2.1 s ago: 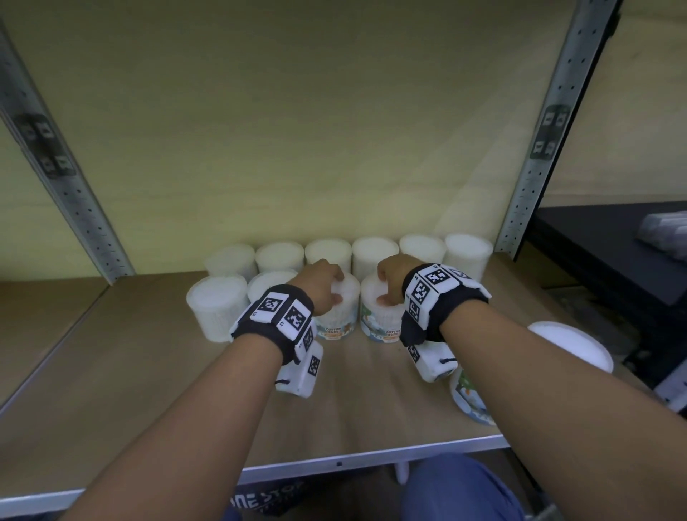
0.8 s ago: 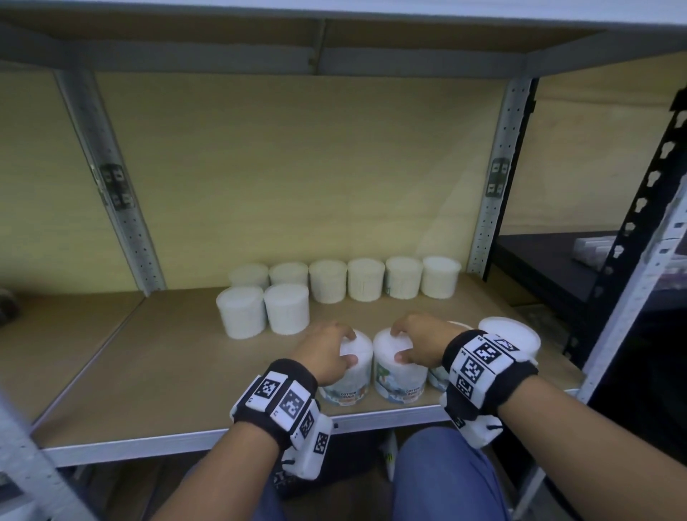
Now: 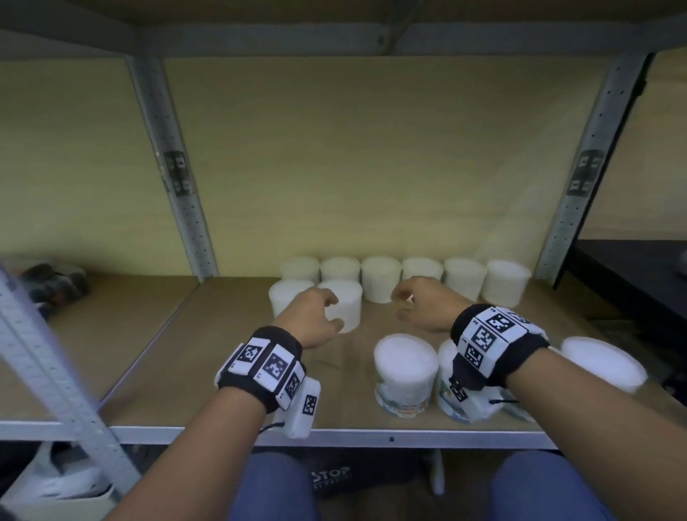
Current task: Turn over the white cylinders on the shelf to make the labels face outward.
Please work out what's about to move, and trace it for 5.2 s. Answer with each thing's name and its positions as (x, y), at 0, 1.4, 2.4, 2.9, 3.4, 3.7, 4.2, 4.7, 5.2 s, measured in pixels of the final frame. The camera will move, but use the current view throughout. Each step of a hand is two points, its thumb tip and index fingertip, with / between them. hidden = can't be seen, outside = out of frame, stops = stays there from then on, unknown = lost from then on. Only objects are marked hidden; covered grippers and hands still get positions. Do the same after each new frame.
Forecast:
white cylindrical tub with label: (287, 297) (297, 309) (298, 308) (297, 308) (298, 308) (297, 309) stops
left hand: (344, 318)/(336, 296) (301, 294)/(295, 282) (302, 295)/(296, 283) (302, 295)/(296, 284) (302, 295)/(296, 284) (302, 294)/(296, 283) (302, 294)/(297, 283) (302, 296)/(296, 285) (278, 293)/(303, 283)
right hand: (398, 310)/(392, 295) (328, 294)/(341, 277) (326, 298)/(335, 279) (322, 292)/(333, 276) (338, 299)/(328, 278) (326, 293)/(332, 275) (333, 302)/(330, 277) stops

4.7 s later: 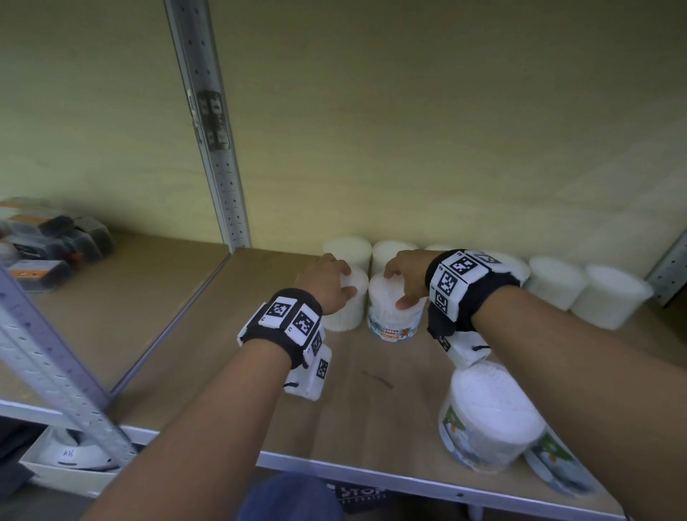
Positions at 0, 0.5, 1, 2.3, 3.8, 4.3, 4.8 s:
left hand: (354, 289)/(347, 272) (326, 283)/(356, 272) (360, 283)/(344, 263) (356, 284)/(350, 263) (361, 281)/(343, 262) (351, 286)/(350, 264) (350, 293)/(349, 269)
right hand: (394, 304)/(385, 268) (394, 303)/(385, 269) (396, 301)/(388, 268) (395, 310)/(392, 287) (394, 296)/(388, 269) (403, 296)/(397, 272) unknown

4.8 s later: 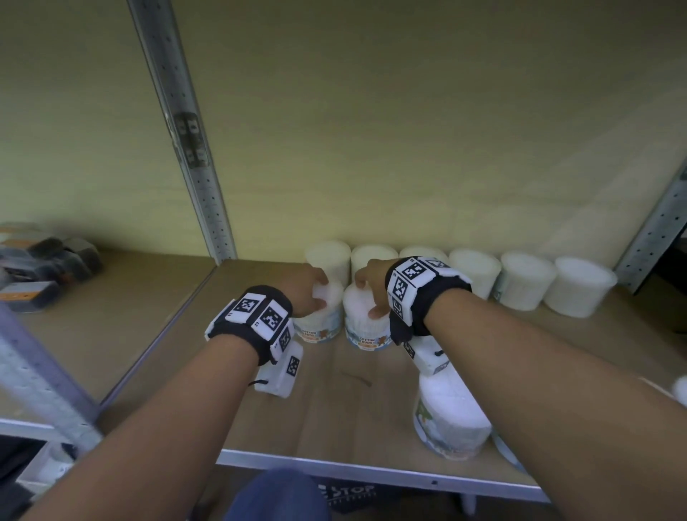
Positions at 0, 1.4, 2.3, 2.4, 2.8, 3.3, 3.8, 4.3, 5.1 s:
white cylindrical tub with label: (319, 314) (307, 401) (288, 361) (288, 361) hidden hidden hidden hidden hidden
white cylindrical tub with label: hidden (375, 396) (388, 417) (388, 417) hidden hidden hidden hidden hidden
left hand: (326, 297)/(326, 274) (319, 375)/(323, 346) (526, 274)/(513, 253) (536, 269)/(522, 250) (550, 263)/(533, 245) (543, 272)/(529, 255) stops

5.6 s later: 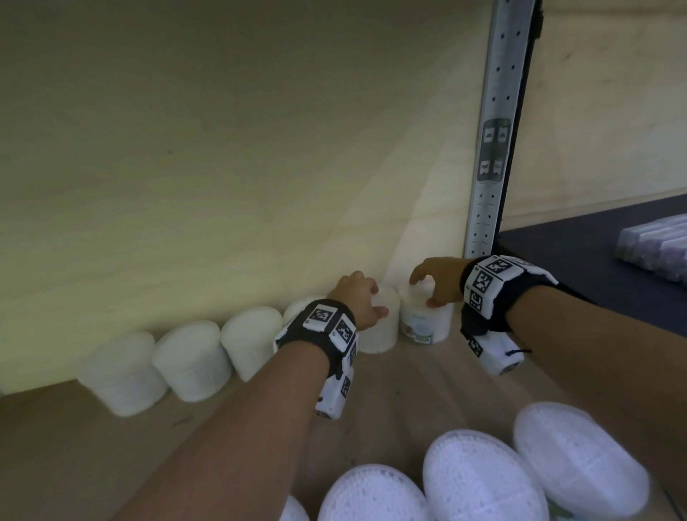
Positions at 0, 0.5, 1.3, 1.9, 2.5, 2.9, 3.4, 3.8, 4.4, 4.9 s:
left hand: (386, 307)/(374, 289) (387, 308)/(373, 290) (387, 307)/(374, 289) (386, 307)/(374, 289) (398, 302)/(367, 289) (393, 317)/(390, 294) (401, 314)/(380, 296) (382, 313)/(380, 290) (399, 304)/(367, 291) (393, 313)/(377, 298)
right hand: (426, 300)/(413, 278) (413, 296)/(422, 273) (411, 297)/(426, 277) (430, 298)/(409, 277) stops

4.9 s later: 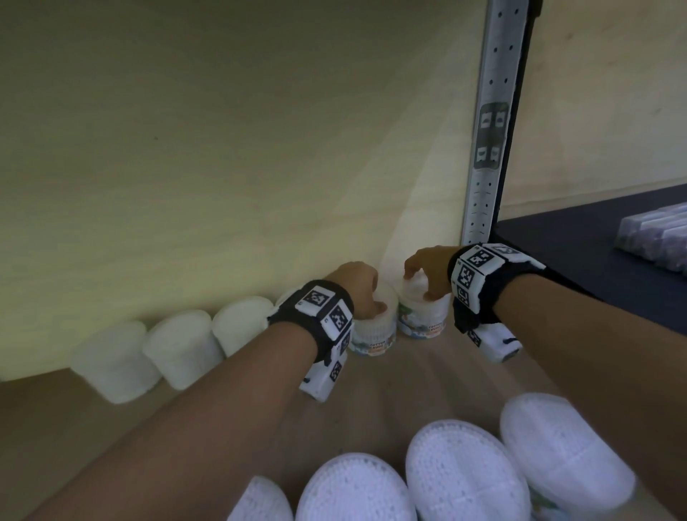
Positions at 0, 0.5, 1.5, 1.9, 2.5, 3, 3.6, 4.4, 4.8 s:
white cylindrical tub with label: (374, 324) (391, 365) (407, 410) stops
white cylindrical tub with label: (423, 307) (450, 347) (486, 385) hidden hidden hidden hidden hidden hidden
white cylindrical tub with label: (242, 323) (242, 323) (242, 323) (242, 323) (226, 345) stops
white cylindrical tub with label: (286, 299) (286, 299) (286, 299) (286, 299) (276, 331) (273, 334) stops
left hand: (385, 303)/(369, 288) (409, 348)/(388, 323) (385, 350)/(377, 326) (284, 326)/(276, 300) (250, 322)/(244, 297) (250, 324)/(245, 303) stops
right hand: (423, 287)/(408, 265) (449, 339)/(429, 305) (451, 344)/(434, 324) (366, 316)/(362, 296) (285, 309)/(303, 289) (298, 314)/(294, 293) (281, 314)/(309, 293) (279, 313)/(298, 286) (284, 321)/(295, 288)

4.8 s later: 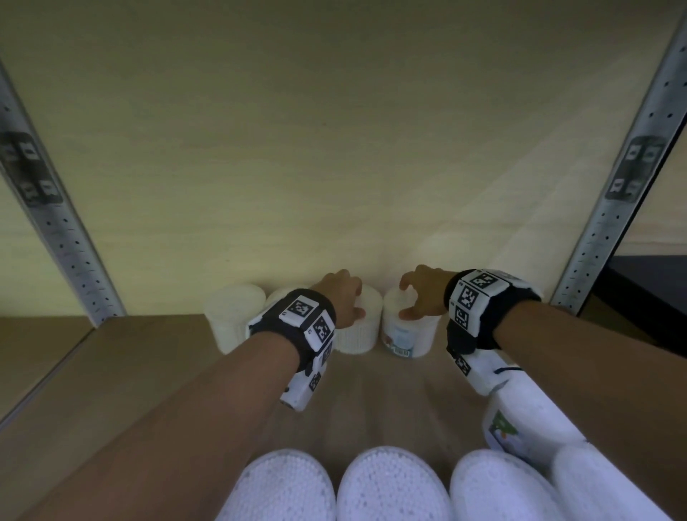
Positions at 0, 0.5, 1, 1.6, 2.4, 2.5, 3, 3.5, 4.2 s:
left hand: (364, 309)/(356, 291) (365, 309)/(356, 290) (365, 309)/(356, 291) (363, 310)/(357, 291) (374, 305)/(356, 284) (376, 311)/(357, 289) (346, 313)/(374, 295) (376, 309)/(357, 288) (368, 300)/(358, 280)
right hand: (397, 312)/(403, 283) (399, 297)/(406, 274) (412, 313)/(402, 283) (420, 312)/(395, 286) (417, 311)/(396, 284) (420, 314)/(396, 286) (417, 308)/(397, 285) stops

